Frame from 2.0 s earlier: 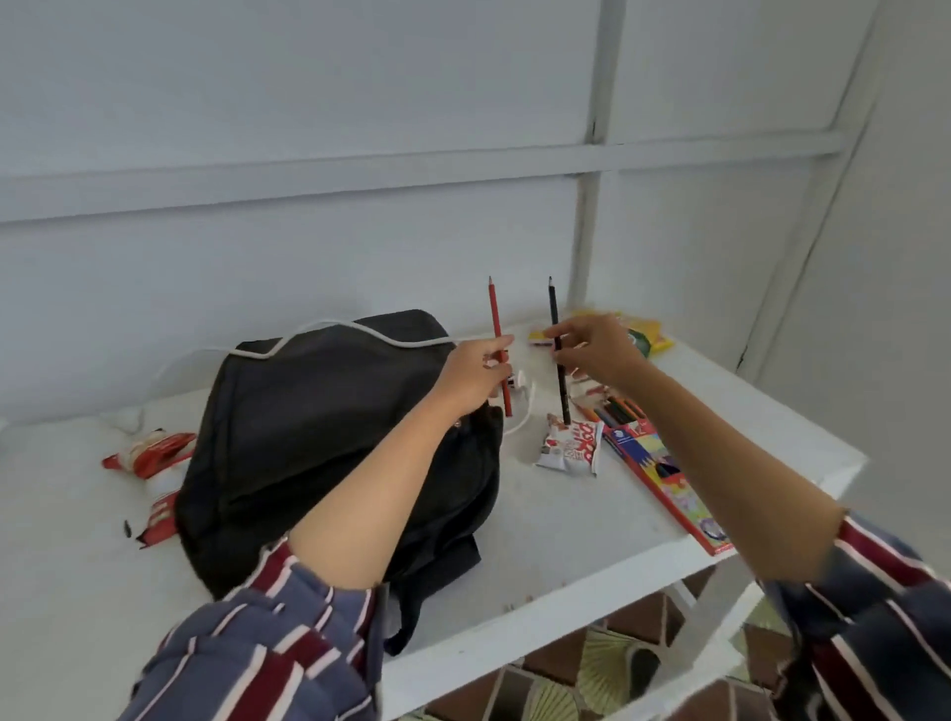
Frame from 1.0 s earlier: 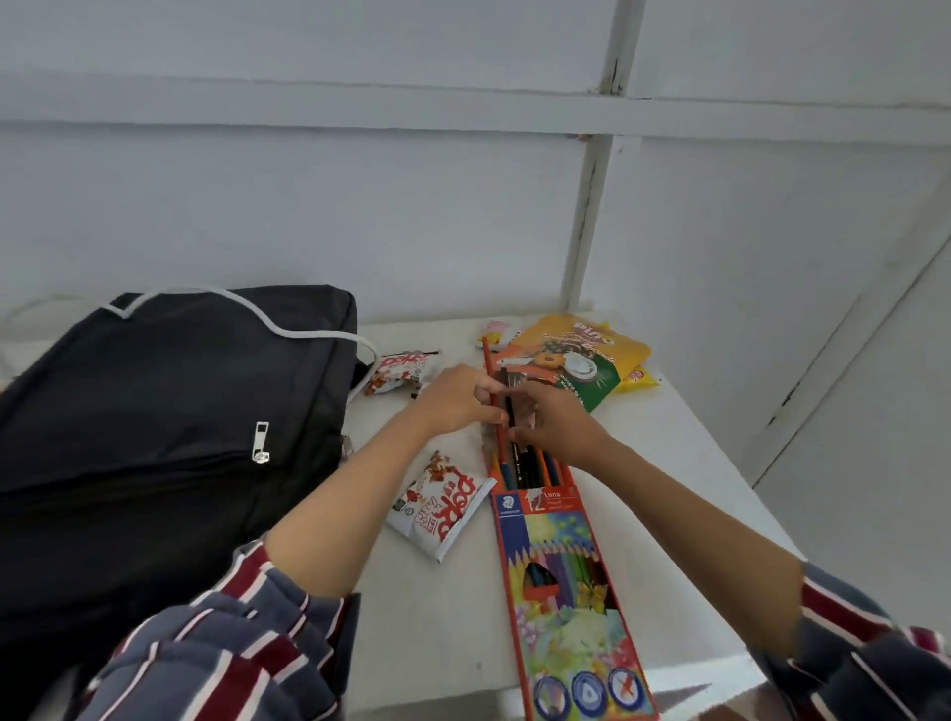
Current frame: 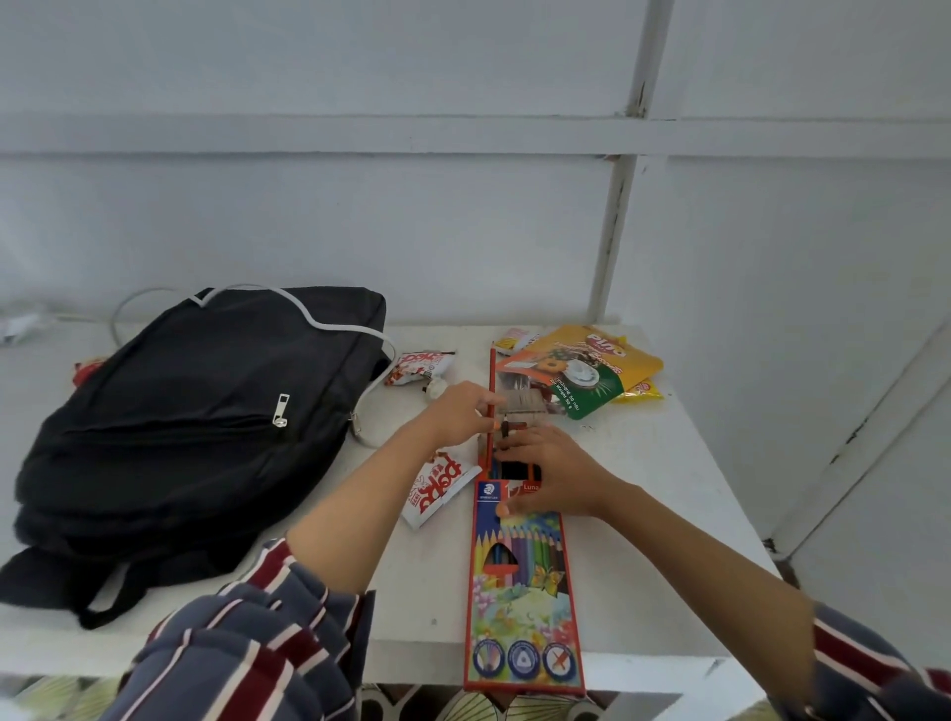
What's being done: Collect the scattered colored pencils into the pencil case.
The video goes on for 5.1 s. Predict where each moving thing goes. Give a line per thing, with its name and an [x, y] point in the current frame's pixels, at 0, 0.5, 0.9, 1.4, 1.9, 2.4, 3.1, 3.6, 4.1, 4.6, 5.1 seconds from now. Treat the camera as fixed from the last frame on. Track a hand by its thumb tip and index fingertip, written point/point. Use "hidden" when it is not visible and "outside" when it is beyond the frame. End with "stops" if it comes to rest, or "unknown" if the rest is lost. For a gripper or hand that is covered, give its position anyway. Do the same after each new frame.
green colored pencil: hidden hidden hidden hidden hidden hidden hidden hidden hidden [563, 340] [576, 367]
red cardboard colored pencil box: [522, 568] [522, 566] [522, 564] [522, 564] [524, 564] [529, 567] [513, 549] stops
orange pineapple biscuit snack bag: [582, 369] [582, 369] [582, 369] [582, 369] [582, 369] [582, 369] [581, 364] [585, 362] [599, 349] [636, 382] [657, 378]
left hand: [495, 423]/[506, 400] [499, 423]/[505, 395] [513, 433]/[523, 413] [519, 461]/[513, 429] [514, 458]/[518, 435] [513, 430]/[515, 433] [520, 363]/[511, 349] [517, 355]/[503, 347] [528, 351]/[520, 337] [553, 367]/[555, 355] [584, 367]/[570, 359]
right hand: [493, 502]/[489, 442] [492, 504]/[499, 427] [493, 504]/[516, 413] [492, 506]/[514, 418] [492, 507]/[511, 432] [493, 486]/[502, 428] [589, 373]/[615, 368] [595, 375]/[617, 368] [649, 348]/[652, 334] [688, 391]/[677, 361] [706, 388]/[692, 359]

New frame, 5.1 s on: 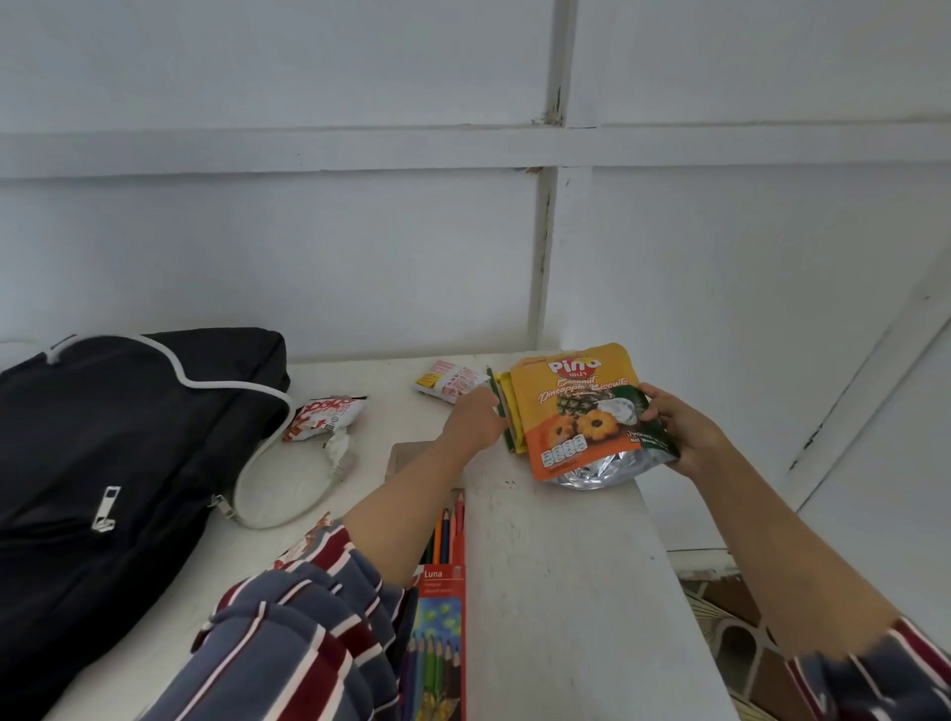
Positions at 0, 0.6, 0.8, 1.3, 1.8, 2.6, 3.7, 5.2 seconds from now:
green colored pencil: [501, 409] [488, 432] [477, 425] [461, 417] [441, 402] [426, 454] [417, 524] [423, 538]
red cardboard colored pencil box: [437, 632] [437, 632] [437, 632] [437, 632] [437, 632] [437, 632] [446, 649] [452, 648]
orange pineapple biscuit snack bag: [590, 416] [578, 418] [570, 421] [559, 425] [533, 437] stops
left hand: [508, 409]/[495, 399] [494, 429]/[489, 421] [486, 428]/[479, 420] [461, 420]/[468, 416] [437, 431]/[460, 404] [379, 489]/[404, 465] [401, 522]/[410, 477] [399, 530]/[409, 483]
right hand: [641, 429]/[626, 393] [630, 426]/[616, 394] [622, 428]/[609, 394] [607, 423]/[599, 396] [581, 429]/[580, 413] [416, 438]/[428, 371] [409, 564]/[412, 467] [409, 568]/[415, 501]

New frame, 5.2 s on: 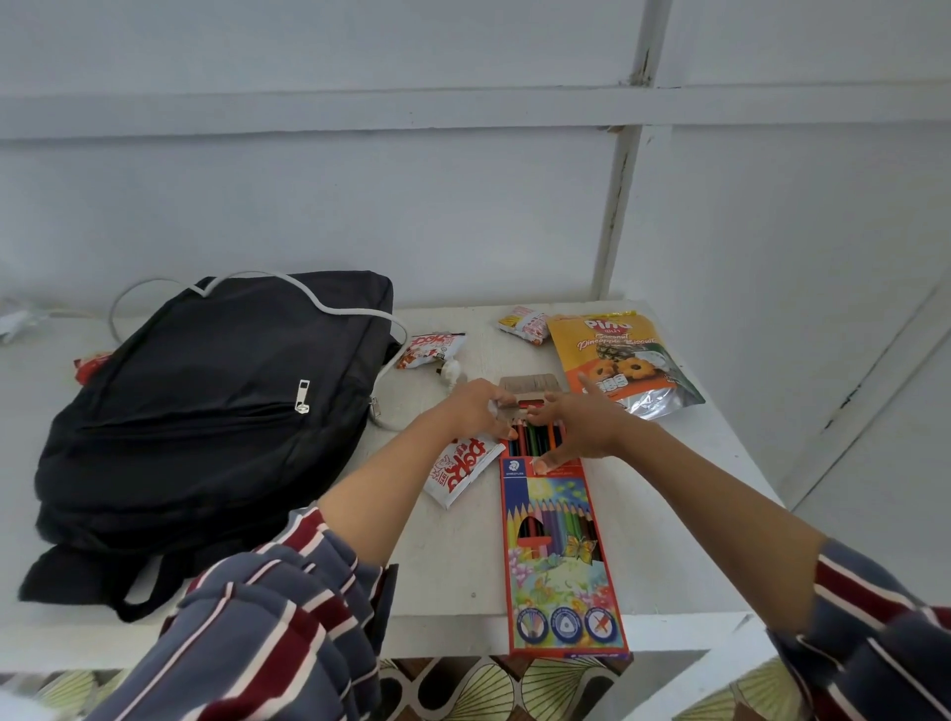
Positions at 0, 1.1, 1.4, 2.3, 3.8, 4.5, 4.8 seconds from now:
left hand: [512, 435]/[513, 402] [511, 437]/[510, 402] [510, 436]/[512, 401] [513, 434]/[510, 395] [501, 418]/[505, 389] [517, 420]/[524, 405] [514, 422]/[517, 404]
right hand: [529, 461]/[523, 413] [517, 416]/[530, 397] [513, 409]/[529, 401] [524, 422]/[532, 412] [545, 447]/[543, 414] [556, 442]/[554, 404] [555, 443]/[562, 408]

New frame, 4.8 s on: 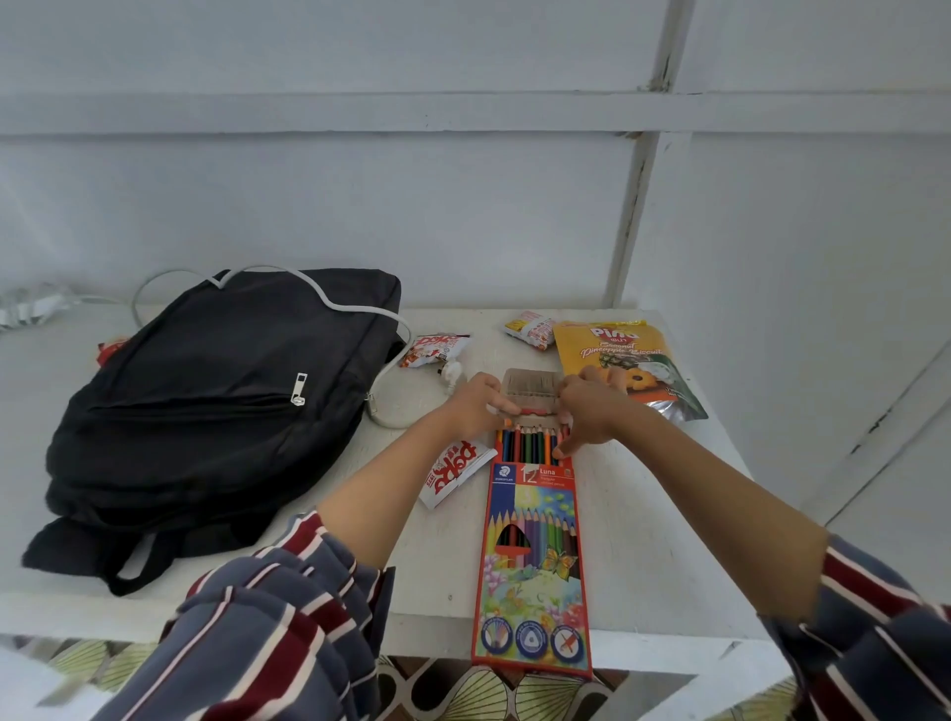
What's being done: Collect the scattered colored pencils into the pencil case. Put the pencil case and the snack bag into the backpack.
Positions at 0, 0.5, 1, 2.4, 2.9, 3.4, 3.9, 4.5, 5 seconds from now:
red cardboard colored pencil box: [532, 544] [534, 542] [536, 541] [492, 494] [500, 492] [499, 480] [493, 476] stops
left hand: [511, 426]/[515, 409] [508, 379]/[496, 359] [509, 422]/[507, 418] [482, 539]/[517, 446] [500, 537]/[535, 431] [513, 524]/[537, 425] [525, 517]/[546, 419] [530, 515]/[550, 415] [533, 514]/[547, 408]
right hand: [550, 450]/[560, 416] [544, 364]/[551, 353] [537, 425]/[521, 406] [557, 464]/[538, 418] [565, 494]/[579, 467] [565, 455]/[564, 438] [548, 454]/[555, 436] [552, 453]/[552, 447] [544, 442]/[547, 442]

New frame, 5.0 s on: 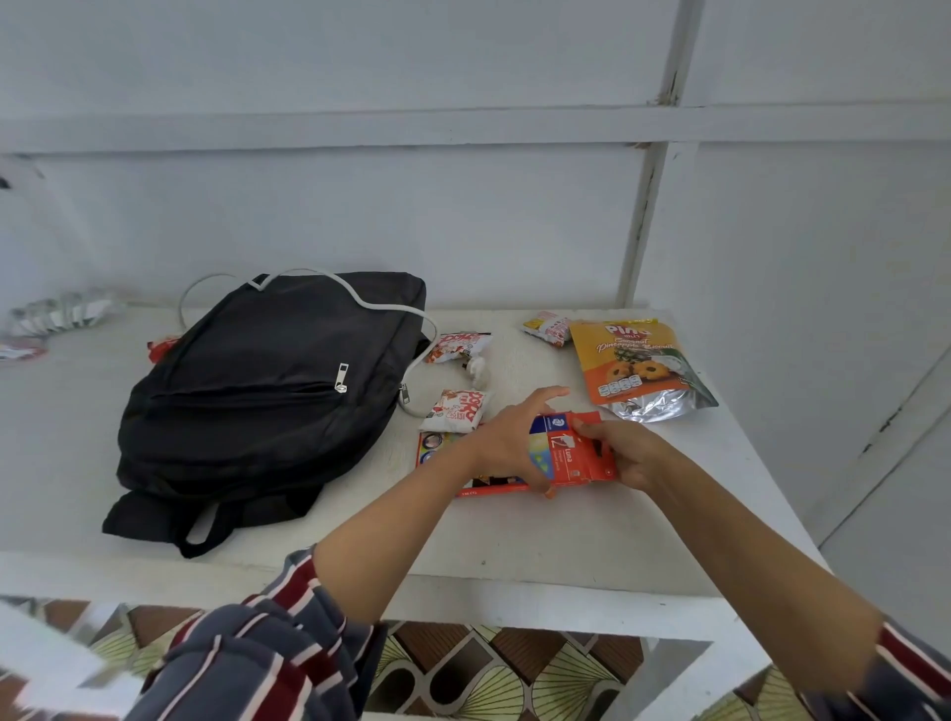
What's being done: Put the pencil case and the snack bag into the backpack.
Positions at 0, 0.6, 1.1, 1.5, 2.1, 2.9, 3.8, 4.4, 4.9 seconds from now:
red cardboard colored pencil box: [516, 455] [515, 466] [406, 488] [333, 490] [323, 458] [314, 438] [282, 400] [261, 372] [256, 369]
black backpack: [272, 394] [272, 394] [256, 402] [259, 401] [274, 397] [282, 397] [271, 405] [259, 409] [254, 406]
left hand: [556, 491]/[568, 395] [424, 422]/[435, 404] [244, 476]/[274, 426] [193, 398]/[215, 387] [234, 436]/[260, 412] [229, 402]/[261, 356] [235, 335]/[259, 318] [222, 355]/[251, 308] [221, 355]/[249, 308]
right hand: [565, 427]/[567, 429] [560, 452]/[562, 408] [477, 479]/[506, 421] [415, 490]/[460, 416] [407, 444]/[421, 410] [386, 430]/[420, 405] [362, 405]/[398, 389] [304, 369]/[362, 380] [323, 426]/[311, 400]

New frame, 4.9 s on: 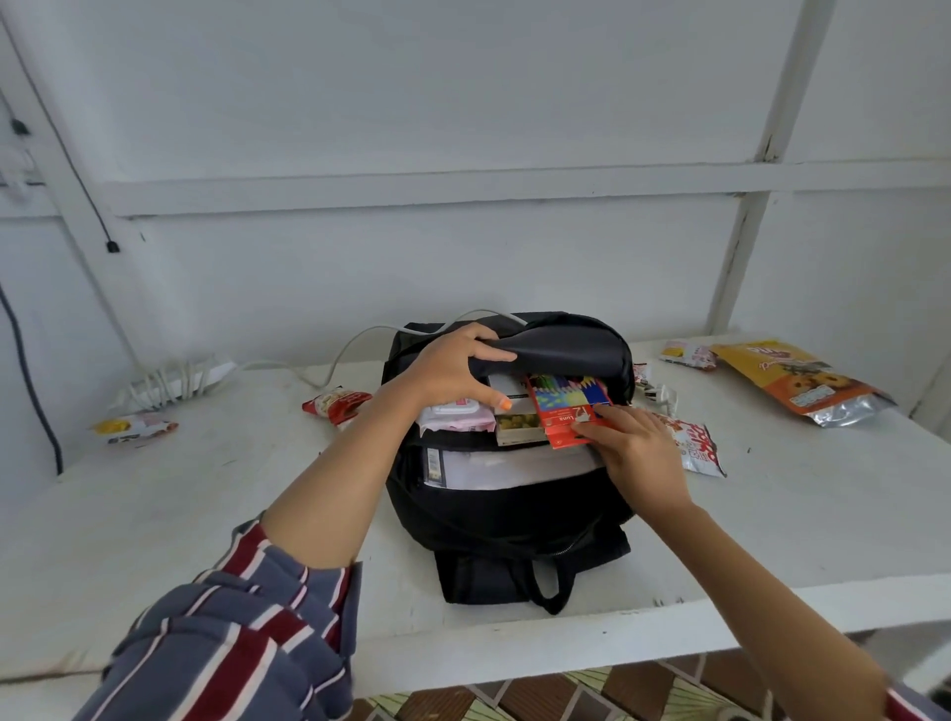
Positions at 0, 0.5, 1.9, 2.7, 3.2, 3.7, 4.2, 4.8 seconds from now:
orange pineapple biscuit snack bag: [799, 382] [799, 382] [799, 382] [799, 382] [799, 382] [799, 382] [807, 380] [802, 402]
black backpack: [508, 450] [512, 456] [509, 457] [508, 454] [503, 444] [462, 435] stops
left hand: [510, 398]/[514, 352] [508, 400]/[514, 356] [506, 401]/[511, 359] [503, 413]/[511, 376] [548, 381]/[522, 396] [790, 402]/[787, 400] [813, 381]/[772, 358] [766, 387]/[748, 358]
right hand: [593, 461]/[581, 436] [570, 442]/[559, 417] [560, 423]/[551, 388] [551, 439]/[552, 385] [614, 463]/[596, 445] [820, 439]/[802, 421] [860, 369]/[847, 360] [866, 419]/[854, 413]

